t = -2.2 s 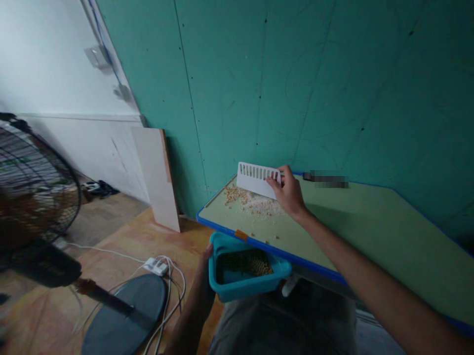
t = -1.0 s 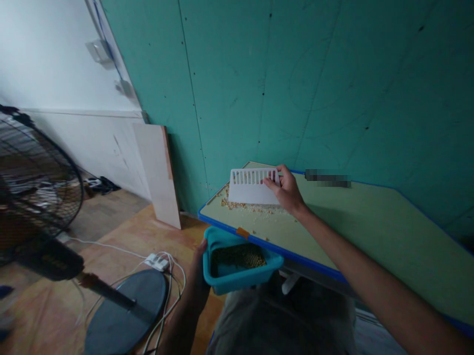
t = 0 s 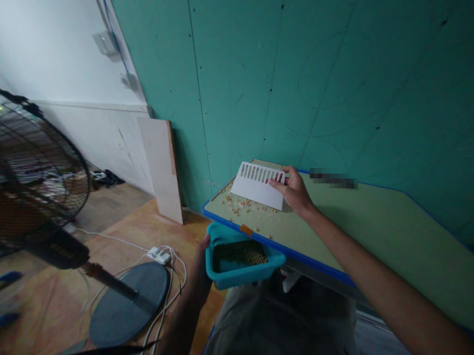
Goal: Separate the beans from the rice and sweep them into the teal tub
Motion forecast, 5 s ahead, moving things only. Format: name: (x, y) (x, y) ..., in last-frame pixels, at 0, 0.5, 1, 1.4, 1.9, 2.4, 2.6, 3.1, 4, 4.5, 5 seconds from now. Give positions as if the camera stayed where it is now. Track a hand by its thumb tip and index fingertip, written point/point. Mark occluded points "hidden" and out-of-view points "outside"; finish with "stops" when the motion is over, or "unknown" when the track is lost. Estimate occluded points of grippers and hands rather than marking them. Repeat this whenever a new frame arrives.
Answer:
white slotted plastic scraper: (259, 185) (255, 189) (251, 191) (250, 194) (249, 195) stops
teal plastic tub: (241, 257) (242, 257) (242, 257) (240, 256) (232, 253) stops
left hand: (211, 234)/(225, 234) (212, 234)/(225, 233) (211, 234)/(225, 234) (210, 233)/(224, 231) (203, 232)/(216, 230) stops
right hand: (268, 180)/(280, 174) (264, 183)/(275, 177) (262, 185)/(272, 179) (260, 187)/(269, 180) stops

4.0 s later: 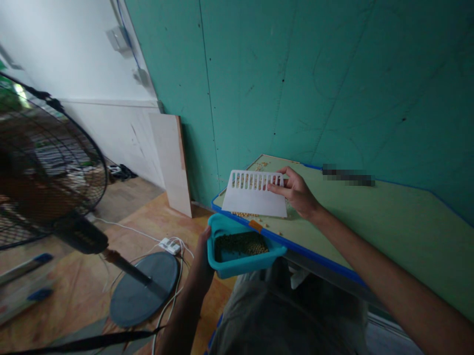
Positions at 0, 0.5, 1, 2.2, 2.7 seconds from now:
white slotted plastic scraper: (256, 194) (255, 194) (258, 193) (264, 190) (265, 194)

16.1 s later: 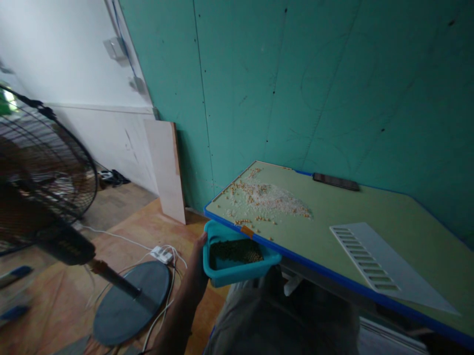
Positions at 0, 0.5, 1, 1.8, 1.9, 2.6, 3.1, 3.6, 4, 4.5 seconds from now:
white slotted plastic scraper: (381, 263) (366, 239) (350, 213) (269, 189) (268, 192) (264, 200) (261, 202) (256, 205) stops

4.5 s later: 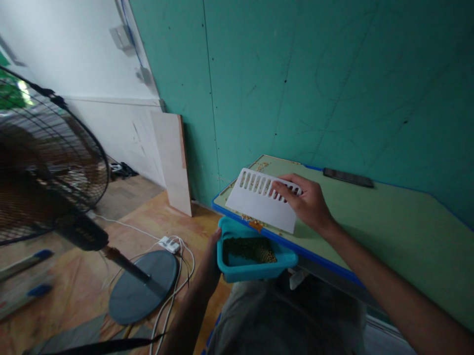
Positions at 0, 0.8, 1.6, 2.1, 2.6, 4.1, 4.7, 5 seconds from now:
white slotted plastic scraper: (263, 198) (267, 198) (276, 191) (265, 198) (264, 199) (260, 202) stops
right hand: (274, 185)/(272, 186) (276, 182)/(275, 184) (284, 175)/(285, 178) (276, 180)/(275, 183) (274, 182)/(274, 185) (270, 185)/(269, 186) (269, 184)/(267, 187) (268, 185)/(266, 187)

